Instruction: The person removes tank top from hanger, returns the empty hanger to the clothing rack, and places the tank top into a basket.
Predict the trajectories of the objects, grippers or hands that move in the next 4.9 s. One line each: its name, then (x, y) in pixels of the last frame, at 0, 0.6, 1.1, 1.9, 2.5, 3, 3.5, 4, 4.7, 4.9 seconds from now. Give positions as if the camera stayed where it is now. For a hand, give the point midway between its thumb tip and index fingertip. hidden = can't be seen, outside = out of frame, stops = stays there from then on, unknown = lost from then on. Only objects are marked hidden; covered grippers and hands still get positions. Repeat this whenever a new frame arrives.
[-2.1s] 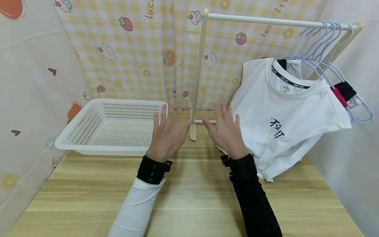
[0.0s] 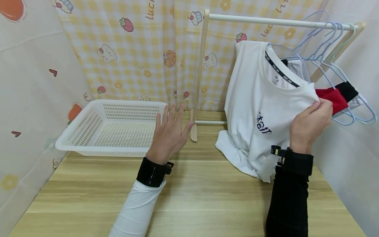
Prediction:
white printed tank top: (262, 112) (272, 119) (256, 133) (210, 151) (215, 142) (217, 143) (215, 145) (215, 143) (212, 159) (209, 160)
light blue wire hanger: (288, 66) (299, 73) (259, 97) (235, 117) (241, 114) (252, 114) (244, 115) (252, 112) (250, 97) (253, 100)
right hand: (318, 99) (363, 111) (325, 110) (235, 108) (250, 105) (263, 103) (255, 104) (264, 102) (273, 98) (276, 100)

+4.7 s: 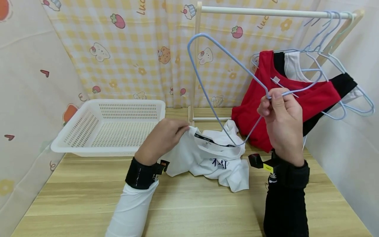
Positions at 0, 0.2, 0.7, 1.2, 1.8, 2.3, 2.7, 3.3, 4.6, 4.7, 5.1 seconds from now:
light blue wire hanger: (246, 92) (249, 96) (241, 113) (233, 114) (202, 89) (228, 73) (278, 63) (245, 54) (221, 67) stops
left hand: (187, 129) (185, 128) (162, 95) (164, 102) (112, 91) (134, 89) (142, 93) (151, 95) (195, 117) (206, 125) (227, 148)
right hand: (268, 93) (272, 95) (256, 102) (245, 108) (258, 109) (290, 96) (328, 95) (278, 86) (270, 91) (269, 93) (258, 104)

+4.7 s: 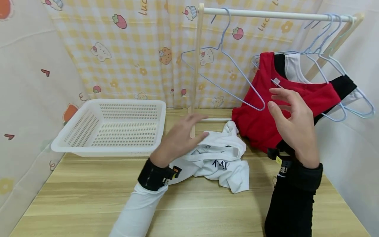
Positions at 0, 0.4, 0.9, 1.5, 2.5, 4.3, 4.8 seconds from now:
white printed tank top: (210, 161) (211, 160) (207, 162) (210, 162) (159, 77) (107, 130) (100, 130)
left hand: (206, 125) (227, 149) (220, 160) (212, 154) (142, 58) (105, 105) (143, 80)
right hand: (269, 95) (258, 105) (265, 107) (262, 108) (268, 107) (267, 108) (263, 109)

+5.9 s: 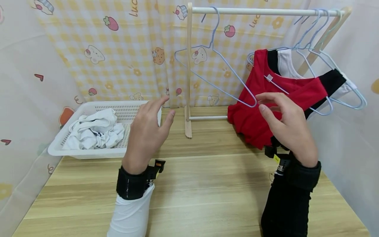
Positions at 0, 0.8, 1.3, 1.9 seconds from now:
right hand: (259, 101) (301, 49) (295, 51) (298, 41)

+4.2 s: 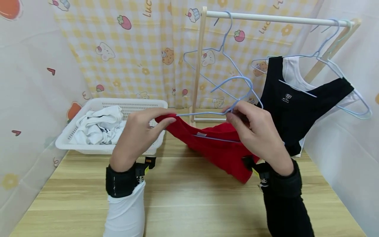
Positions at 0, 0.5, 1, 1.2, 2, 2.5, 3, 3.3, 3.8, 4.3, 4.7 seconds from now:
light blue wire hanger: (222, 122) (222, 121) (229, 118) (236, 116) (231, 110) (236, 106) (261, 98) (296, 99) (302, 102) (281, 102) (274, 86)
left hand: (173, 118) (170, 114) (165, 111) (156, 106) (192, 120) (202, 132) (189, 124) (177, 118) (175, 115) (179, 117) (179, 117)
right hand: (223, 115) (220, 111) (237, 106) (245, 105) (248, 101) (255, 98) (288, 98) (327, 100) (333, 102) (294, 97) (279, 82)

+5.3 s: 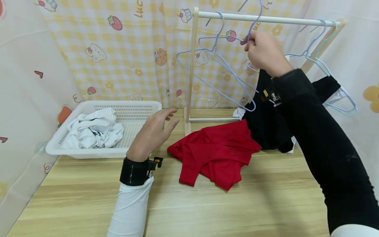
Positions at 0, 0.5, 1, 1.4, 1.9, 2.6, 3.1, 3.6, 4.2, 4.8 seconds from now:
red tank top: (214, 152) (214, 152) (214, 152) (214, 152) (214, 152) (214, 152) (214, 152) (216, 153) (220, 161) (216, 151)
light blue wire hanger: (243, 59) (226, 66) (223, 70) (219, 70) stops
left hand: (176, 116) (178, 116) (176, 117) (174, 115) (175, 113) (193, 120) (224, 137) (223, 152) (221, 158) (214, 140)
right hand: (246, 41) (227, 47) (227, 48) (233, 33) (222, 92) (222, 110) (233, 109) stops

